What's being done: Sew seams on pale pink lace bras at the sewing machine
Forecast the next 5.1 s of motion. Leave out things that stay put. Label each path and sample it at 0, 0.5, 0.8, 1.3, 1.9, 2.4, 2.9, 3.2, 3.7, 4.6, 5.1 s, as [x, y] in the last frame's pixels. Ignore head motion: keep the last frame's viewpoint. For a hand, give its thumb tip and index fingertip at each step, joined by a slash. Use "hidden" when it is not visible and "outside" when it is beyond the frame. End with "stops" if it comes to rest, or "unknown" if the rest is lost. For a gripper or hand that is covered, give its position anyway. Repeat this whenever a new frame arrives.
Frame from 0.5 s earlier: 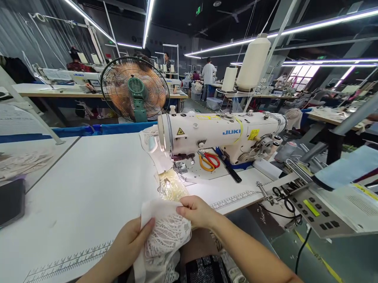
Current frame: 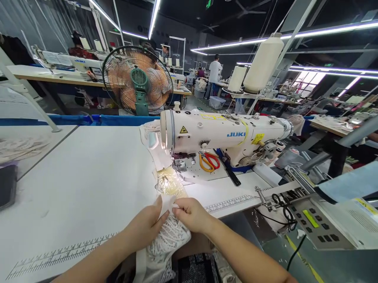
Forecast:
pale pink lace bra: [165, 236] [161, 268] [168, 261] [177, 248] [172, 244] [172, 243] [174, 233] [176, 232] [175, 228] [162, 204] [156, 203]
left hand: [176, 214]/[164, 224] [162, 236]/[166, 229] [168, 234]/[172, 223] unknown
right hand: [173, 211]/[181, 216] [176, 224]/[186, 231] [179, 216]/[188, 222] [210, 268]/[178, 241] [168, 266]/[155, 257] [175, 248]/[154, 265] [181, 231]/[163, 255] [182, 229]/[163, 250] [185, 228]/[165, 249] [181, 199]/[164, 210] [174, 193]/[158, 196]

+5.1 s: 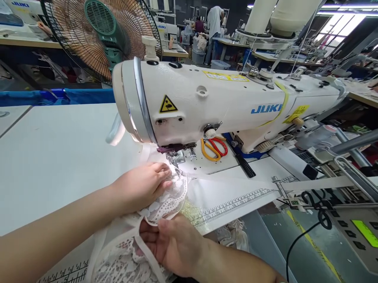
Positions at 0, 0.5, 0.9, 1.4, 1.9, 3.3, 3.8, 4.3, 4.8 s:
pale pink lace bra: [136, 228] [131, 227] [131, 226] [132, 218] [133, 230] [125, 206] [121, 200] [119, 200] [117, 200]
left hand: [171, 180]/[170, 178] [168, 179]/[167, 172] [167, 179]/[162, 174] [162, 175]/[160, 165] [157, 206]/[173, 199] [158, 178]/[170, 180] [157, 164]/[165, 166] unknown
right hand: [159, 224]/[137, 218] [157, 214]/[138, 209] [151, 218]/[131, 210] [150, 216]/[129, 206] [185, 186]/[170, 173] [175, 179]/[172, 176] [177, 180]/[170, 175] [177, 185]/[171, 181] [138, 251]/[136, 216]

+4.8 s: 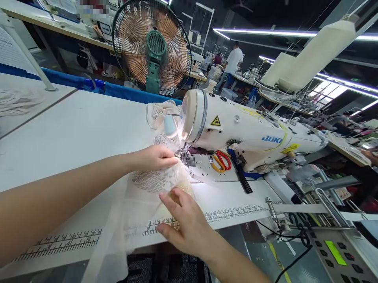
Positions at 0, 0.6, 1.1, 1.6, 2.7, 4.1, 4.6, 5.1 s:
pale pink lace bra: [148, 179] [161, 185] [163, 183] [166, 181] [170, 177] [169, 157] [170, 154] [174, 156]
left hand: [176, 162]/[164, 166] [176, 164]/[169, 170] [163, 174]/[172, 170] [167, 168]/[175, 167] [170, 169]/[171, 165] unknown
right hand: [158, 224]/[158, 196] [183, 189]/[179, 194] [182, 192]/[183, 196] [188, 184]/[192, 187] [192, 193]/[184, 187] [189, 184]/[183, 169] [192, 187]/[185, 178] [199, 193]/[189, 184]

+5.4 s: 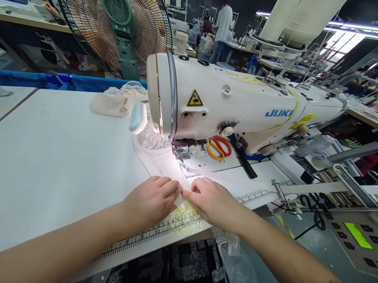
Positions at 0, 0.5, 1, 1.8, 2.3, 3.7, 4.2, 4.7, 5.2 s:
pale pink lace bra: [154, 145] [153, 144] [153, 137] [147, 130] [139, 119] [142, 123] [143, 123] [113, 154] outside
pale pink lace bra: [117, 100] [117, 100] [117, 100] [117, 100] [117, 100] [117, 100] [117, 100] [117, 100] [112, 120]
scissors with red and yellow handles: [218, 147] [218, 147] [218, 147] [218, 147] [218, 147] hidden hidden [227, 214] outside
left hand: [174, 203]/[178, 198] [169, 198]/[179, 190] [167, 178]/[174, 180] [164, 167]/[172, 171] [161, 156]/[166, 158] [157, 149]/[166, 145] [156, 148]/[166, 142] [104, 195]/[128, 191] outside
right hand: [196, 199]/[185, 198] [192, 192]/[183, 191] [189, 183]/[179, 176] [183, 181]/[175, 162] [209, 163]/[209, 170] unknown

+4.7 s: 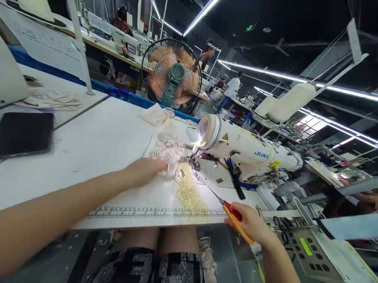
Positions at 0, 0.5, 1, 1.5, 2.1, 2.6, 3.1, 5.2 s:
pale pink lace bra: [165, 149] [160, 254] outside outside outside outside outside outside
pale pink lace bra: [157, 116] [164, 130] [167, 154] [174, 174] stops
scissors with red and yellow handles: [227, 209] [212, 278] outside outside outside outside [168, 281] [177, 265]
left hand: [154, 173]/[164, 177] outside outside/[175, 262] outside outside outside unknown
right hand: [222, 217]/[232, 220] outside outside outside outside outside/[182, 279] outside/[185, 277] [178, 279]/[188, 266]

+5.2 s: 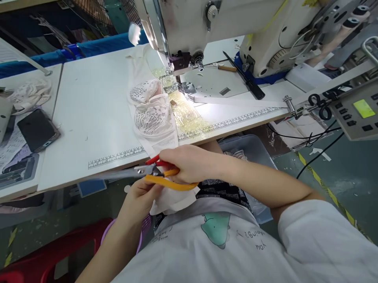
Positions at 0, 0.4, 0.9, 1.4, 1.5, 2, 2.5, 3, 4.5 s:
pale pink lace bra: [172, 198] [167, 200] [168, 201] [175, 197] [177, 197] [184, 179] [187, 181] [185, 194] [181, 193]
scissors with red and yellow handles: [149, 171] [192, 192] [186, 189] [189, 175] [184, 177] [229, 176] [232, 162] [200, 181] [212, 190]
left hand: [166, 182]/[166, 184] [162, 180]/[161, 186] [164, 181]/[163, 192] [176, 187]/[179, 183] [179, 187]/[180, 184] [164, 187]/[165, 193] [182, 191]/[178, 194] [181, 189]/[177, 200] [166, 181]/[166, 185]
right hand: [171, 178]/[172, 169] [191, 213]/[205, 197] [179, 212]/[195, 195] [181, 189]/[195, 184] [182, 190]/[195, 184] [217, 174]/[225, 181] [218, 170]/[217, 165] [188, 190]/[198, 184] [198, 201]/[205, 194]

